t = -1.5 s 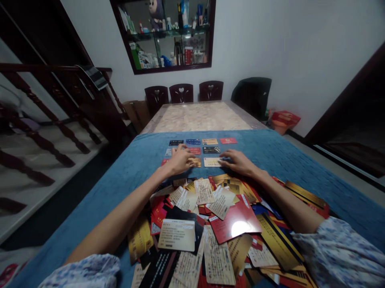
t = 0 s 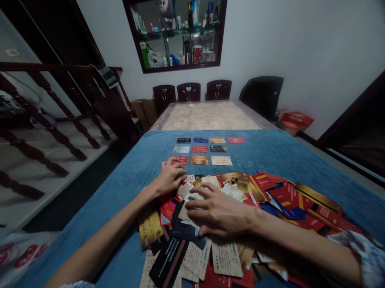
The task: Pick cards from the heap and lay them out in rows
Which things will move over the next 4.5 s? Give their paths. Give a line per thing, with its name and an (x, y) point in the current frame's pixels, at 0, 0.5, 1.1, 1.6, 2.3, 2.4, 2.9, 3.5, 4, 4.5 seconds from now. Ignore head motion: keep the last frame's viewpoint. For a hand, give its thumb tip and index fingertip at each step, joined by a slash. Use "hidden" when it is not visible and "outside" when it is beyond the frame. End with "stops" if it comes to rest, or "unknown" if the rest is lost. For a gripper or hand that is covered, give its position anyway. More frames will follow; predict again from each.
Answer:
white card with printed text: (191, 210) (208, 207) hidden hidden (209, 212) stops
black card with QR code: hidden hidden (178, 211) (176, 204) (178, 192) (177, 188) (177, 182) (180, 185) stops
left hand: (185, 177)/(188, 177) (191, 224)/(197, 193) (180, 199)/(184, 189) (181, 226)/(180, 199) (170, 199)/(177, 197) (168, 193)/(176, 191) (168, 185)/(169, 190) (171, 187)/(165, 198) (170, 190)/(173, 191) (169, 187)/(174, 172)
right hand: (197, 238)/(190, 220) (210, 205)/(212, 202) (192, 219)/(188, 207) (187, 215)/(184, 200) (187, 204)/(187, 196) (187, 200)/(187, 193) (192, 186)/(189, 179) (195, 184)/(190, 183) (195, 184)/(191, 185) (196, 181)/(193, 180)

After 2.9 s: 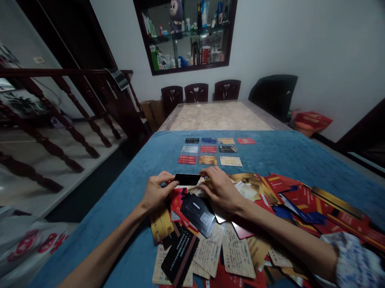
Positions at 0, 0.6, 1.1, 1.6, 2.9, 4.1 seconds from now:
black card with QR code: (188, 180) (190, 183) (191, 183) (191, 180) (254, 147) (250, 145)
left hand: (179, 183)/(179, 187) (181, 184)/(176, 195) (180, 187)/(183, 189) (180, 184)/(184, 170) (237, 156)/(244, 140) (244, 151)/(241, 147)
right hand: (202, 184)/(199, 178) (204, 182)/(200, 182) (205, 183)/(201, 183) (206, 180)/(202, 178) (261, 155)/(256, 140) (255, 152)/(252, 146)

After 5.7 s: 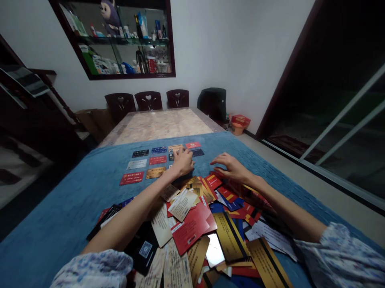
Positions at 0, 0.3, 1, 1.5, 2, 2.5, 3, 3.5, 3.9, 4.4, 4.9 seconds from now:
black VIP card with cream back: (183, 205) (183, 205) (183, 205) (183, 205) (183, 205) (190, 210) (191, 210) (185, 197) (185, 191) stops
left hand: (194, 163)/(194, 158) (200, 178)/(198, 175) (209, 202)/(206, 195) (213, 197)/(210, 193) (197, 194)/(197, 183) (191, 224)/(189, 211) (189, 218)/(187, 219) (173, 194)/(182, 196) (172, 191)/(178, 193) (179, 198)/(182, 198) (174, 198)/(177, 184)
right hand: (214, 168)/(209, 167) (218, 181)/(208, 179) (216, 192)/(205, 181) (220, 195)/(212, 184) (216, 193)/(209, 185) (197, 215)/(185, 203) (201, 221)/(194, 211) (194, 202)/(190, 196) (191, 200)/(187, 197) (189, 197)/(185, 196) (196, 189)/(186, 186)

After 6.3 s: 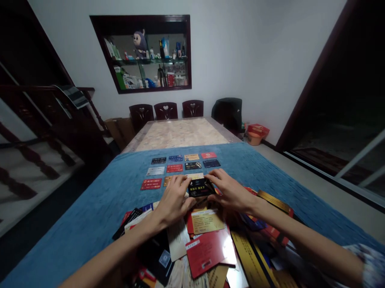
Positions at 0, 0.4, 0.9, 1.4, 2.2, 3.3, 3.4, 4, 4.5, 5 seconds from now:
black VIP card with cream back: (200, 188) (195, 171) (192, 166) stops
left hand: (191, 197)/(196, 181) (189, 180)/(191, 170) (188, 171)/(188, 165) (188, 171)/(188, 166) (187, 171)/(188, 167) (190, 178)/(192, 173) (190, 183)/(192, 177) (197, 224)/(203, 214) (202, 235)/(203, 228) (205, 231)/(202, 233)
right hand: (210, 196)/(200, 179) (204, 180)/(198, 167) (200, 171)/(198, 163) (199, 171)/(198, 164) (200, 170)/(198, 165) (204, 170)/(201, 166) (206, 172)/(203, 170) (213, 222)/(208, 214) (219, 231)/(211, 221) (220, 231)/(215, 224)

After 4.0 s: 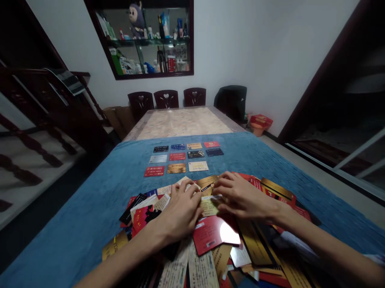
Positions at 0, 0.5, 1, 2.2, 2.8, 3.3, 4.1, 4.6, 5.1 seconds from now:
black VIP card with cream back: (209, 206) (209, 206) (214, 207) (211, 190) (204, 194) (204, 194) (199, 186) (198, 184) (199, 182)
left hand: (201, 208)/(207, 199) (206, 217)/(207, 212) (209, 214)/(205, 216) (199, 195)/(206, 204) (193, 192)/(197, 189) (188, 198)/(192, 198) (188, 189)/(192, 186) (186, 188)/(191, 180) (189, 192)/(194, 175)
right hand: (217, 206)/(212, 198) (222, 214)/(215, 205) (224, 214)/(219, 208) (224, 187)/(220, 188) (202, 188)/(197, 187) (212, 192)/(203, 186) (210, 188)/(203, 179) (207, 186)/(204, 179) (205, 189)/(204, 175)

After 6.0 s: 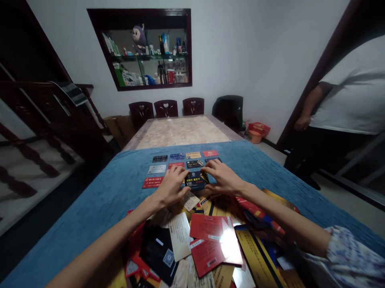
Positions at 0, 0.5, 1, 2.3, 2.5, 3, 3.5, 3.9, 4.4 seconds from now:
black VIP card with cream back: (196, 180) (194, 165) stops
left hand: (188, 188)/(192, 174) (189, 171)/(191, 164) (189, 168)/(190, 164) (189, 168)/(190, 163) (188, 168)/(189, 165) (186, 178)/(191, 173) (189, 203)/(195, 193) (195, 229)/(202, 218) (206, 248)/(203, 235)
right hand: (206, 186)/(200, 172) (203, 171)/(199, 162) (202, 168)/(200, 162) (203, 166)/(200, 162) (202, 167)/(200, 162) (205, 167)/(201, 162) (215, 186)/(210, 183) (219, 215)/(215, 210) (215, 255)/(214, 237)

